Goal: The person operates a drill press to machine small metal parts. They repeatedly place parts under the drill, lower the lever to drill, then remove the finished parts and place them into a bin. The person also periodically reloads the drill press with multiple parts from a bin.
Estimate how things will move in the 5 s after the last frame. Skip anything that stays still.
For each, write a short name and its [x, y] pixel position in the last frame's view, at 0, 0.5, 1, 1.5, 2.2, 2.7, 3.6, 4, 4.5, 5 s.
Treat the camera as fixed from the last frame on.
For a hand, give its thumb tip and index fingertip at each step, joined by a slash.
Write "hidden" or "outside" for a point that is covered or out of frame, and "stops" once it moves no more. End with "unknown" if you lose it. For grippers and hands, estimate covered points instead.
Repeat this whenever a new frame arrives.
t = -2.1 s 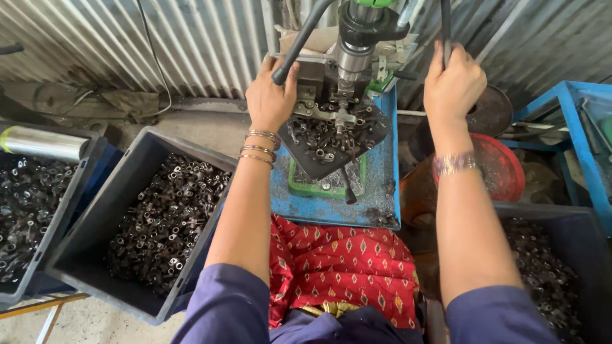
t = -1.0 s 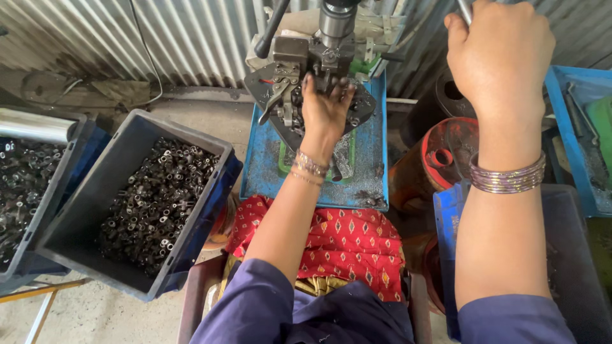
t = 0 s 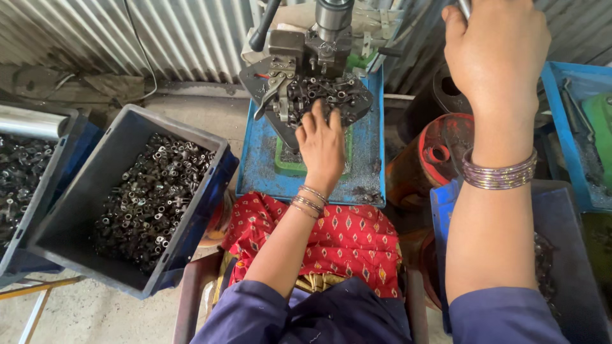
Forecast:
drill press feed lever: [465, 9] [465, 4] [467, 6] [468, 3] [462, 5] [446, 10] [438, 13] [437, 13] [437, 13] [436, 8]
metal toggle clamp: [275, 90] [275, 90] [275, 90] [275, 90] [306, 88] stops
small dark metal part: [323, 105] [330, 87] [317, 78] [325, 71] stops
left hand: [338, 130]/[333, 109] [330, 83]/[324, 80] [324, 77]/[303, 65] [321, 95]/[317, 78] [288, 38]/[277, 52] [288, 34]/[275, 62] stops
right hand: [452, 15]/[472, 11] [456, 13]/[477, 24] [457, 13]/[478, 27] [459, 13]/[478, 27] [454, 21]/[472, 36] [440, 28]/[447, 42] [433, 22]/[441, 39] [432, 21]/[439, 36] stops

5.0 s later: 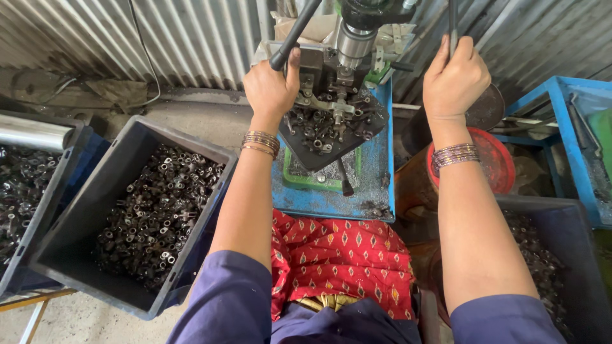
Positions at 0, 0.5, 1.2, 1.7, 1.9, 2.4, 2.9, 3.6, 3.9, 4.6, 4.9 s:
drill press feed lever: [452, 27] [448, 18] [468, 19] [465, 28] [466, 31] [471, 39] [470, 44] [470, 30] [471, 29] [472, 30] [472, 24]
metal toggle clamp: [318, 104] [317, 104] [291, 94] [286, 104] [286, 104] [286, 104] [286, 104] [286, 104] [286, 104] [306, 103] [314, 102]
small dark metal part: [342, 92] [342, 92] [342, 92] [341, 94] [351, 103] hidden hidden hidden hidden hidden hidden
small dark metal part: hidden hidden hidden hidden hidden hidden [339, 112] [338, 99] [334, 98] [343, 90] [343, 90]
left hand: [299, 50]/[283, 78] [298, 52]/[281, 79] [314, 118]/[310, 102] [322, 85]/[325, 76] [337, 109]/[335, 88] [432, 166]/[428, 142] [346, 134]/[353, 119] [340, 99]/[336, 91] [335, 99]/[329, 92] [308, 99]/[303, 83] [299, 52]/[287, 47]
right hand: [447, 38]/[455, 51] [440, 24]/[449, 32] [466, 47]/[478, 63] [457, 41]/[472, 62] [460, 44]/[472, 62] [462, 42]/[475, 57] [461, 42]/[473, 48] [464, 44]/[476, 63] [465, 45]/[477, 64] stops

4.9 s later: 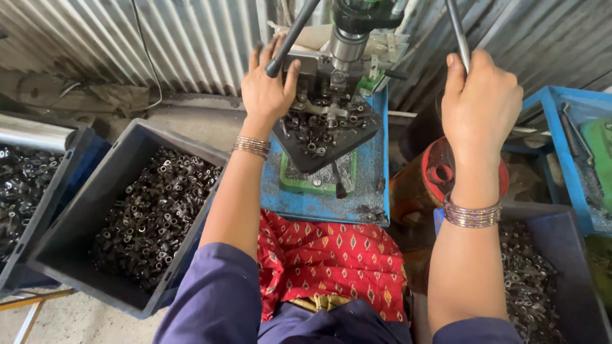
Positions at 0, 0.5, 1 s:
left hand: [296, 60]/[285, 55] [301, 60]/[284, 82] [301, 60]/[285, 81]
right hand: [456, 58]/[467, 75] [445, 56]/[454, 70] [444, 53]/[453, 64]

